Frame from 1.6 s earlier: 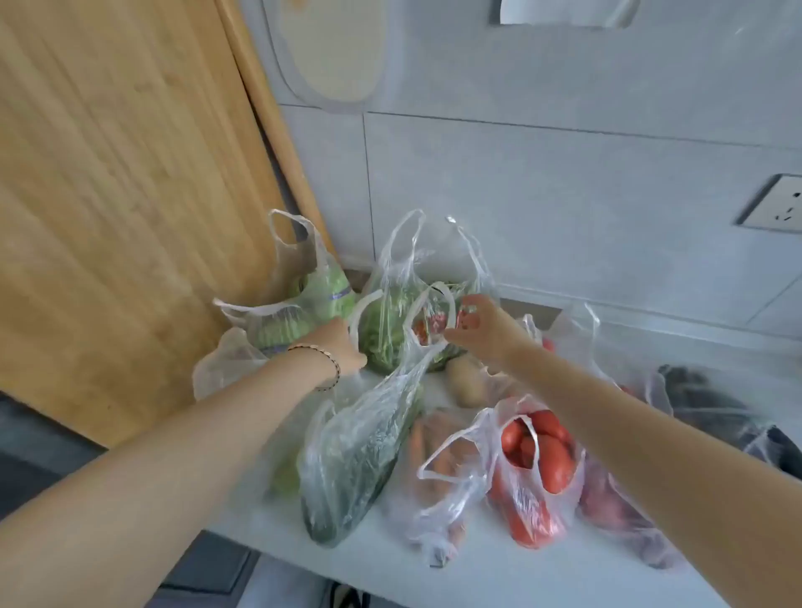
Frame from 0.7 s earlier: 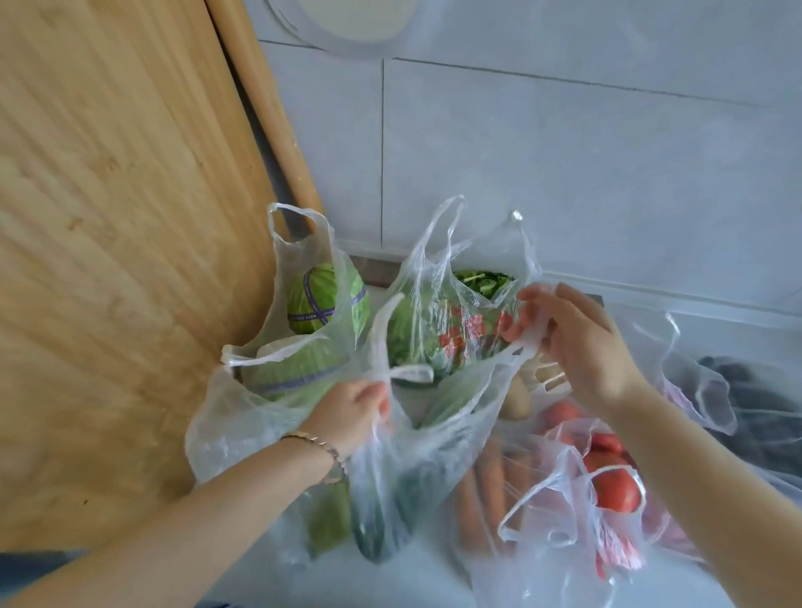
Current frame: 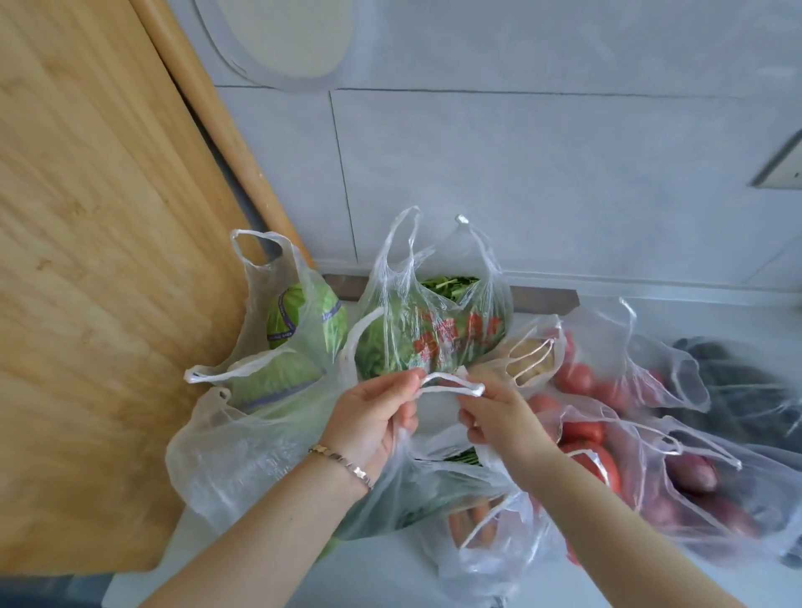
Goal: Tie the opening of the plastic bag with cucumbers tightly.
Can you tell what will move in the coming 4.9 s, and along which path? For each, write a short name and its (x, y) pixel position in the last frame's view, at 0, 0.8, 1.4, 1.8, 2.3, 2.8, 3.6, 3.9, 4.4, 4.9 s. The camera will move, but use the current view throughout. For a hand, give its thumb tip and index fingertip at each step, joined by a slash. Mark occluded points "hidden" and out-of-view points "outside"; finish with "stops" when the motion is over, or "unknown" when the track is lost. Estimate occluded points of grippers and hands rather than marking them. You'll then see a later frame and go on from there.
clear plastic bag of cucumbers: (414, 489) (437, 511) (405, 514) (411, 491) (413, 473) (420, 486) (394, 519) (407, 520) (408, 524) (403, 530)
left hand: (419, 380)/(428, 376) (460, 399)/(464, 411) (424, 405)/(419, 426) (375, 422)/(385, 434) (347, 395)/(372, 396) (430, 411)/(438, 403) (435, 393)/(452, 378) (429, 423)/(433, 419) (438, 455)/(435, 459) (431, 466)/(438, 475)
right hand: (459, 401)/(437, 397) (489, 380)/(465, 421) (445, 451)/(426, 428) (491, 393)/(482, 409) (502, 383)/(484, 394) (452, 419)/(441, 402) (397, 464)/(417, 476) (423, 448)/(444, 486) (444, 437)/(437, 470) (431, 491)/(409, 463)

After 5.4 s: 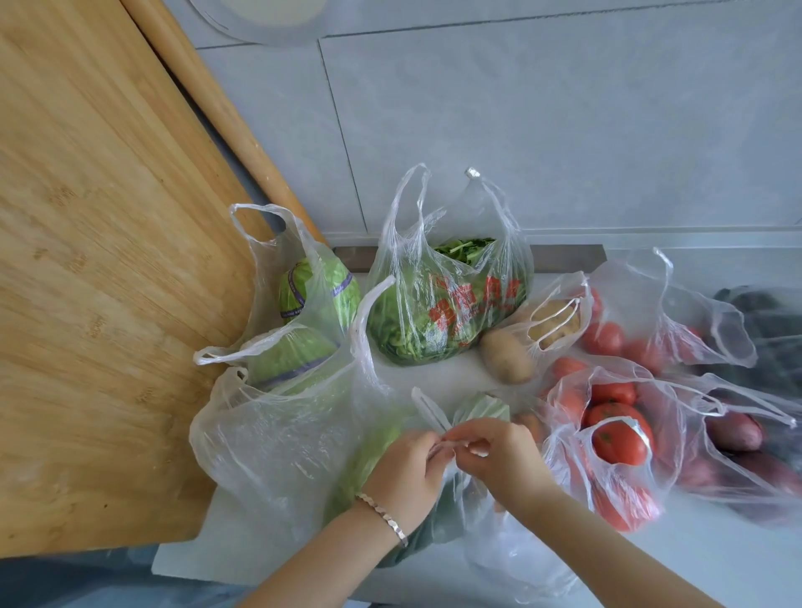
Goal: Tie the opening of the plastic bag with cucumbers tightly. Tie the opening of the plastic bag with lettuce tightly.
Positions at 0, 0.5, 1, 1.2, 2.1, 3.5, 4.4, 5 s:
clear plastic bag of cucumbers: (446, 501) (448, 496) (438, 502) (440, 493) (418, 496) stops
clear plastic bag of pale green stem lettuce: (332, 458) (332, 458) (332, 458) (332, 458) (286, 480) (403, 408) (377, 397) (381, 413)
left hand: (448, 432)/(446, 436) (449, 444)/(455, 454) (445, 444)/(441, 463) (428, 426)/(440, 447) (268, 391)/(272, 413) (404, 362)/(419, 379) (356, 352)/(374, 376) (367, 428)/(376, 395)
right hand: (457, 443)/(443, 437) (459, 473)/(441, 467) (450, 441)/(454, 458) (461, 457)/(468, 469) (343, 338)/(332, 365) (430, 350)/(429, 376) (414, 353)/(403, 378) (398, 398)/(398, 388)

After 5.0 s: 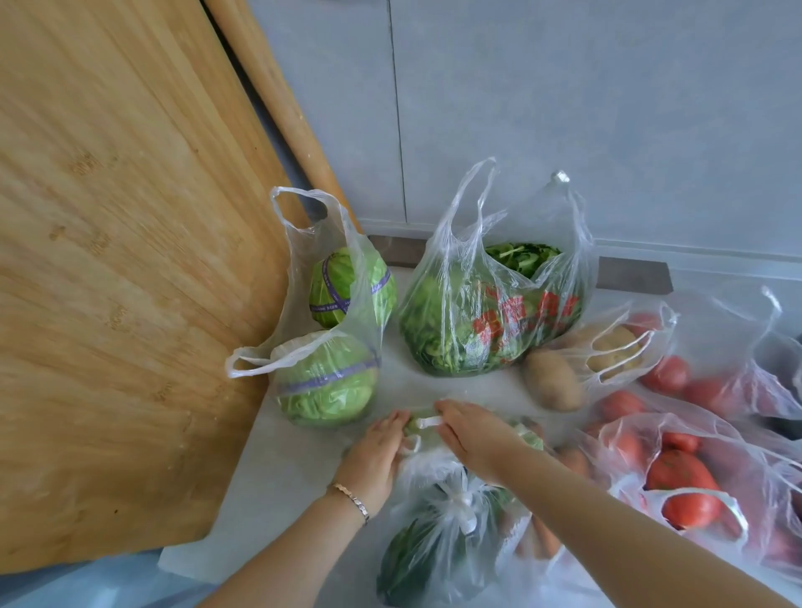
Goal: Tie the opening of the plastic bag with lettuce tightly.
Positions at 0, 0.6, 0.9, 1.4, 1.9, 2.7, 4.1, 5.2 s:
clear plastic bag of pale green stem lettuce: (426, 445) (433, 420) (452, 414) (430, 435) (410, 467) (434, 464) (436, 467) (428, 468)
left hand: (396, 442)/(406, 407) (359, 358)/(360, 386) (461, 404)/(449, 398) (424, 354)/(430, 370) (402, 335)/(416, 359) (430, 422)/(431, 433) (423, 422)/(428, 426) (423, 420)/(429, 440)
right hand: (435, 417)/(433, 403) (507, 363)/(513, 389) (472, 311)/(462, 353) (424, 387)/(418, 402) (400, 432)/(440, 455) (427, 407)/(440, 402) (435, 444)/(432, 432) (441, 445)/(433, 445)

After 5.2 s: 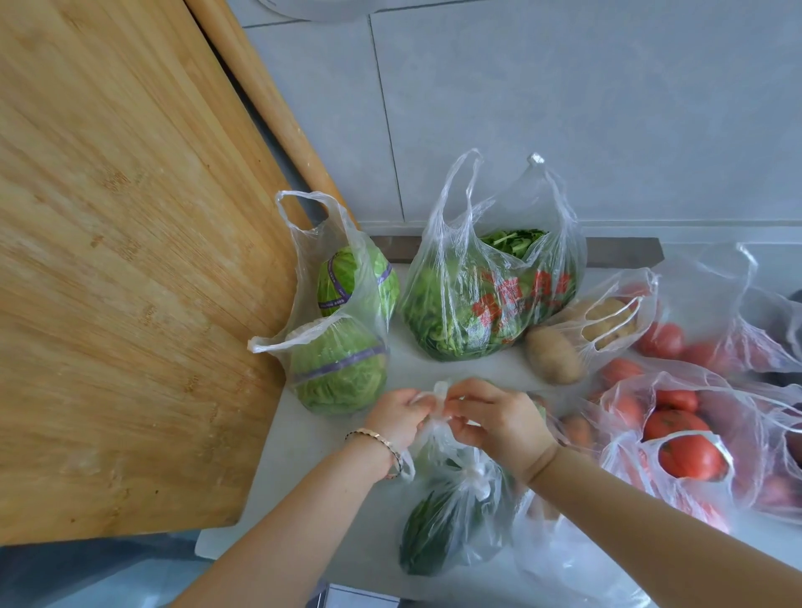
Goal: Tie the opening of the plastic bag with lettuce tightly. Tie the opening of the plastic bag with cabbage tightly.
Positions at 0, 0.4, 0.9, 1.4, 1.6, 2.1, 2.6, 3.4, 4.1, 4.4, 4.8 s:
clear plastic bag of two cabbages: (345, 327) (345, 327) (345, 327) (345, 327) (345, 327) (345, 327) (345, 327) (347, 326) (323, 333) (325, 349) (311, 437)
left hand: (429, 395)/(436, 412) (423, 402)/(433, 409) (447, 421)/(432, 397) (442, 412)/(421, 401) (452, 413)/(430, 399) (441, 399)/(429, 380) (425, 390)/(430, 394) (291, 336)/(297, 317) (207, 305)/(217, 317) (238, 319)/(208, 353) (190, 380)/(153, 392)
right hand: (447, 414)/(439, 415) (463, 432)/(448, 427) (461, 441)/(448, 432) (443, 413)/(447, 422) (448, 414)/(447, 426) (451, 402)/(458, 413) (448, 416)/(461, 432) (423, 312)/(421, 318) (307, 224)/(325, 242) (292, 216)/(317, 235) (318, 299)/(340, 323)

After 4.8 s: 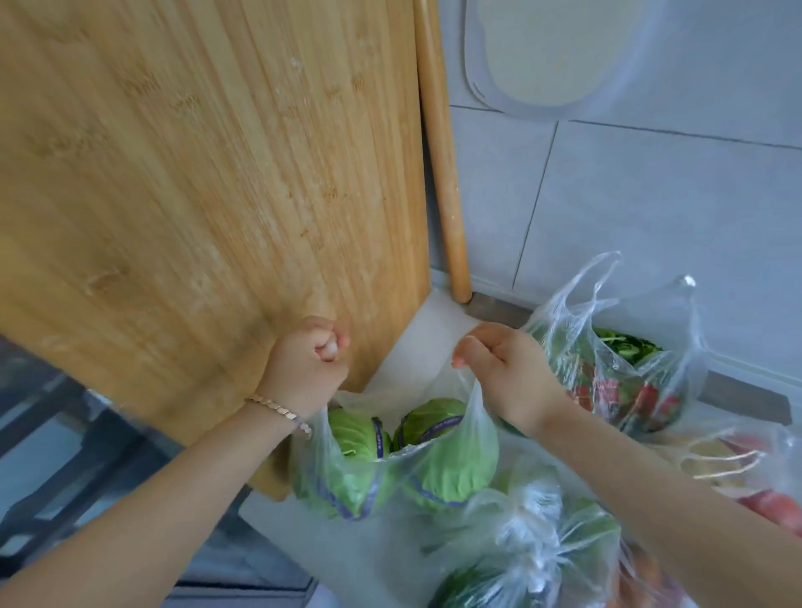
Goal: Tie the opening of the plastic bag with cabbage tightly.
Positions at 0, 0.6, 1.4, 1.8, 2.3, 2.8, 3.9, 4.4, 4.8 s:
clear plastic bag of two cabbages: (395, 454) (389, 454) (396, 450) (397, 447) (397, 453) (391, 453) (384, 448) (392, 450) (381, 435)
left hand: (327, 364)/(313, 364) (311, 365)/(305, 384) (407, 397)/(412, 388) (425, 424)/(417, 415) (424, 406)/(400, 424) (401, 410)/(379, 413) (371, 371)/(367, 374) (401, 367)/(391, 374) (384, 353)/(378, 364)
right hand: (460, 338)/(465, 364) (472, 357)/(482, 379) (423, 388)/(412, 379) (412, 423)/(397, 423) (436, 402)/(425, 423) (411, 413)/(397, 411) (413, 436)/(420, 458) (421, 436)/(420, 461) (420, 389)/(408, 385)

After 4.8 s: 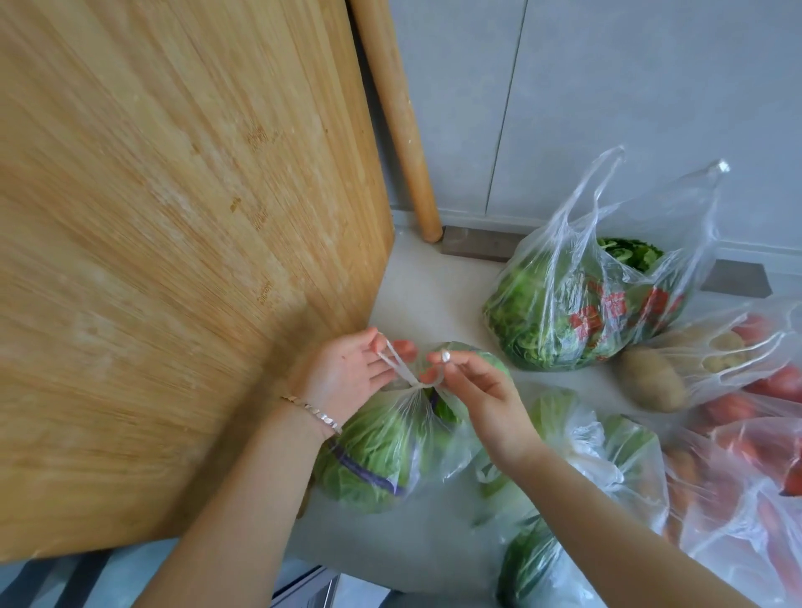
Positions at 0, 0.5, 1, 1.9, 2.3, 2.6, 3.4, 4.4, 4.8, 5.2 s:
clear plastic bag of two cabbages: (403, 426) (425, 434) (411, 438) (414, 433) (418, 432) (416, 433) (414, 434) (420, 440) stops
left hand: (383, 333)/(384, 351) (412, 358)/(425, 361) (433, 380)/(429, 357) (438, 361)/(434, 350) (436, 379)/(432, 370) (420, 389)/(415, 394) (422, 383)/(423, 382) (420, 390)/(419, 400) (429, 398)/(429, 393) (424, 396)/(422, 403)
right hand: (438, 364)/(426, 365) (441, 400)/(424, 409) (428, 351)/(434, 344) (427, 397)/(431, 415) (424, 388)/(422, 407) (423, 382)/(419, 393) (422, 392)/(407, 381) (425, 398)/(435, 382) (431, 407)/(432, 379) (431, 414)/(417, 412)

